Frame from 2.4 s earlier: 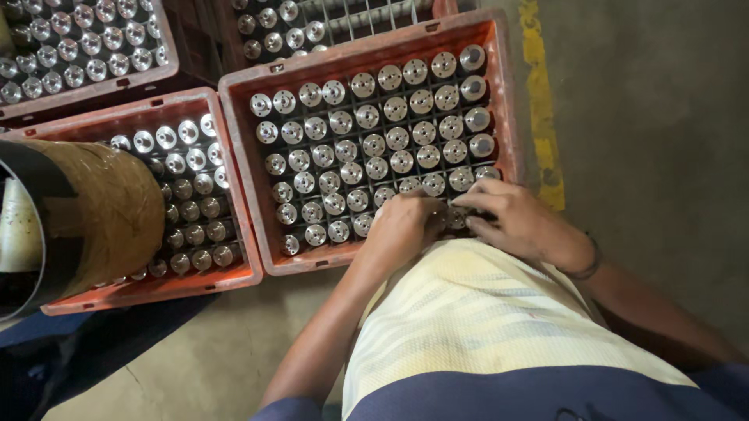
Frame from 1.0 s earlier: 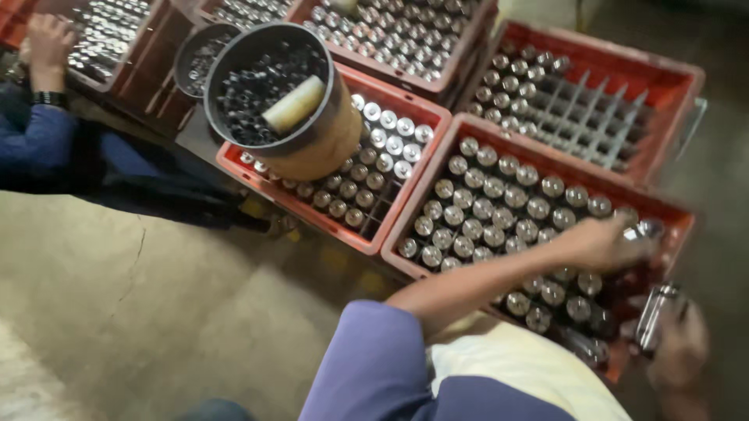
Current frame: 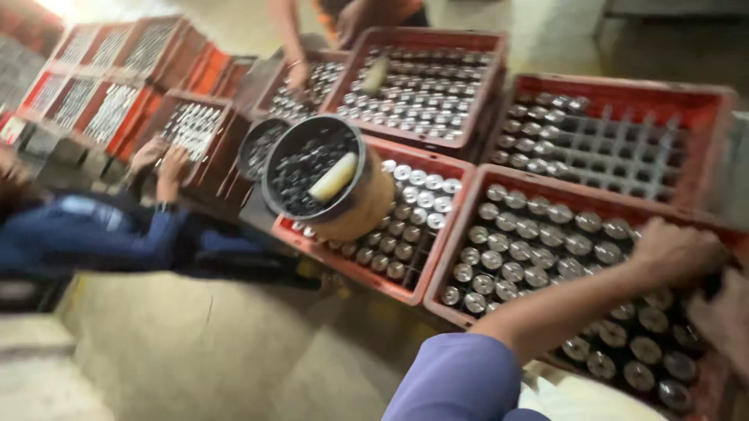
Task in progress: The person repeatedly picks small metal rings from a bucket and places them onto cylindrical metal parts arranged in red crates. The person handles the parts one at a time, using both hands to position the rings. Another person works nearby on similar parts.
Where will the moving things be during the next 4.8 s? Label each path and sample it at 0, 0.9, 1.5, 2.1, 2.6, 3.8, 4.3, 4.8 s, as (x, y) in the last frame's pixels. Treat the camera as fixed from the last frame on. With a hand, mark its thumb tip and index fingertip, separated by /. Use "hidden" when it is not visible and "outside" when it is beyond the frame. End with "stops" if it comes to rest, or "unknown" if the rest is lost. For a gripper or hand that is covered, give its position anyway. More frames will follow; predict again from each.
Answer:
tape-wrapped bucket of black sleeves with a white rod: (328, 178) (328, 178) (328, 178) (328, 178) (328, 178) (328, 178) (328, 178) (317, 197)
shiny metal cylinder: hidden (697, 262) (726, 263) stops
left hand: (723, 249)/(711, 252) (676, 284)/(692, 241) (708, 352)/(722, 338) (683, 394)/(698, 389) (670, 395)/(660, 374) unknown
right hand: (685, 301)/(705, 281) (698, 333)/outside (721, 373)/(743, 339) outside/(716, 409) outside unknown

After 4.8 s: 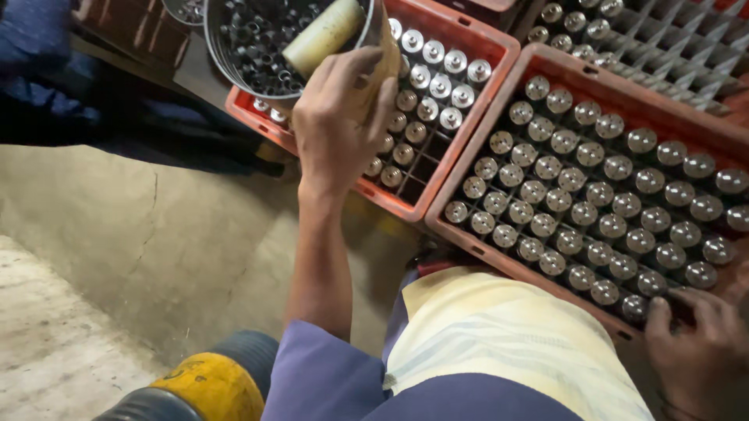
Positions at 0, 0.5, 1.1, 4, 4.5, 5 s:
tape-wrapped bucket of black sleeves with a white rod: (302, 53) (298, 40) (304, 34) outside stops
tape-wrapped bucket of small caps: (187, 9) (187, 9) (187, 9) (354, 46) stops
left hand: (388, 80)/(377, 57) (282, 94)/(267, 83) (265, 95)/(254, 72) (268, 63)/(269, 45) (376, 22)/outside (381, 3)/(364, 10)
right hand: (667, 309)/(676, 308) (670, 313)/(678, 314) (679, 318)/(683, 321) unknown

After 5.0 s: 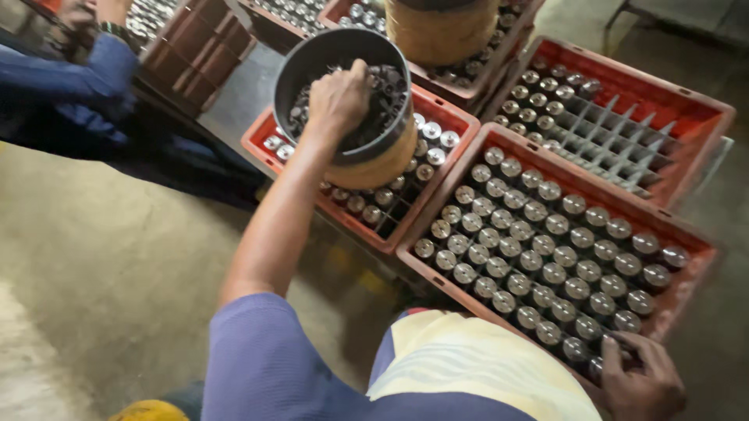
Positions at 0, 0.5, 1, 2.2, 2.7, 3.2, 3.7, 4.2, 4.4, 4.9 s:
small dark metal cap: hidden hidden hidden (554, 292) (551, 292) (565, 285) (559, 270) stops
left hand: (373, 77)/(360, 80) (381, 69)/(362, 92) (369, 50)/(355, 73) (538, 266)/(538, 253) (530, 274)/(527, 261) (525, 259)/(519, 253) (536, 268)/(544, 263) (537, 261)/(532, 248) (539, 269)/(535, 250) (545, 262)/(538, 249)
right hand: (613, 340)/(618, 340) (607, 342)/(609, 336) (610, 333)/(617, 333) (569, 295)/(564, 279) (570, 294)/(557, 288) (579, 283)/(568, 274) (561, 272)/(563, 265) (563, 265)/(572, 262) (566, 268)/(574, 263) (571, 280)/(574, 268)

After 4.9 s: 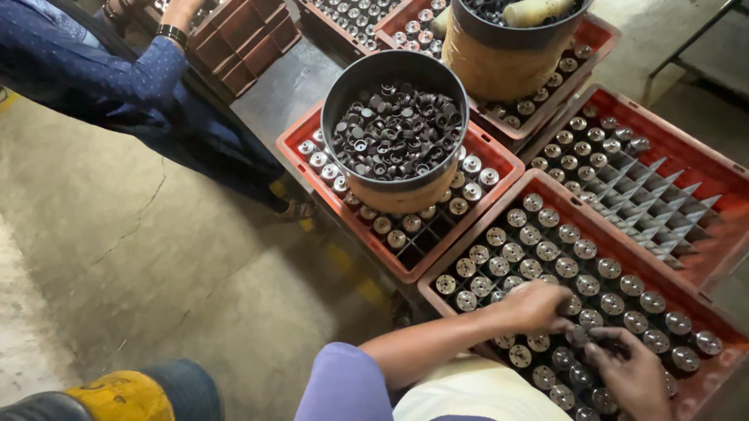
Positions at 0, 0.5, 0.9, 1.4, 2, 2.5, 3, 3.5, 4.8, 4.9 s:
small dark metal cap: (566, 306) (558, 320) stops
left hand: (568, 328)/(562, 312) (549, 340)/(549, 332) (549, 341)/(546, 335) (543, 342)/(541, 337) (540, 349)/(538, 344) (521, 353)/(532, 347) (558, 347)/(559, 328) (531, 335)/(534, 330) (507, 378)/(513, 380) (505, 378)/(511, 382)
right hand: (589, 348)/(594, 336) (601, 364)/(596, 352) (572, 375)/(572, 355) (554, 365)/(563, 355) (563, 352)/(574, 354) (563, 354)/(577, 353) (558, 374)/(562, 358) (534, 373)/(547, 364) (585, 407)/(589, 401) (580, 415)/(576, 396)

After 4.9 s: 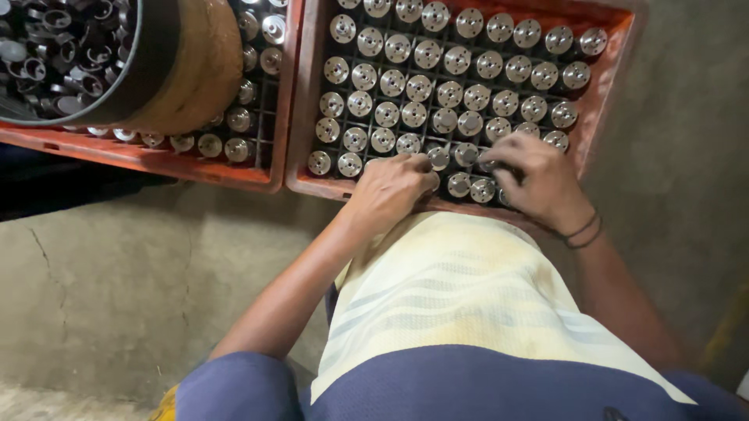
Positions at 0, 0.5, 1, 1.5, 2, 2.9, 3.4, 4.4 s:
left hand: (420, 187)/(429, 186) (419, 203)/(421, 180) outside outside outside (396, 106)/(398, 88) (408, 90)/(411, 76) outside
right hand: (496, 172)/(485, 159) (465, 165)/(454, 163) (446, 117)/(443, 102) (416, 113)/(419, 95) (418, 100)/(436, 84) (458, 121)/(455, 113) (430, 75)/(439, 59) (503, 129)/(509, 118)

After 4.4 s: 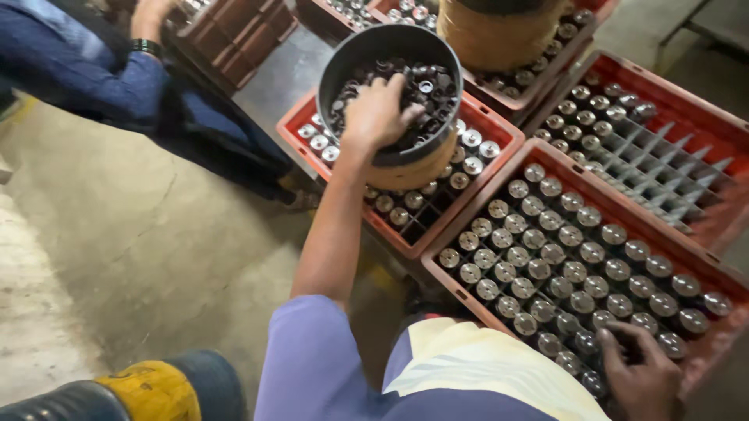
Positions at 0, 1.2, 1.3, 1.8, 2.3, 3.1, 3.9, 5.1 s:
small dark metal cap: hidden (529, 299) (530, 296) (529, 293) (531, 261) hidden hidden hidden
left hand: (418, 102)/(400, 74) (526, 306)/(526, 313) (523, 299)/(519, 311) (523, 292)/(518, 305) (506, 261)/(504, 256) (504, 274)/(505, 253) (561, 289)/(560, 287) (513, 305)/(513, 289)
right hand: (603, 331)/(612, 326) (536, 314)/(537, 294) (532, 306)/(534, 290) (527, 303)/(533, 292) (524, 265)/(533, 254) (531, 298)/(532, 288) (545, 305)/(549, 290) (664, 265)/(685, 236)

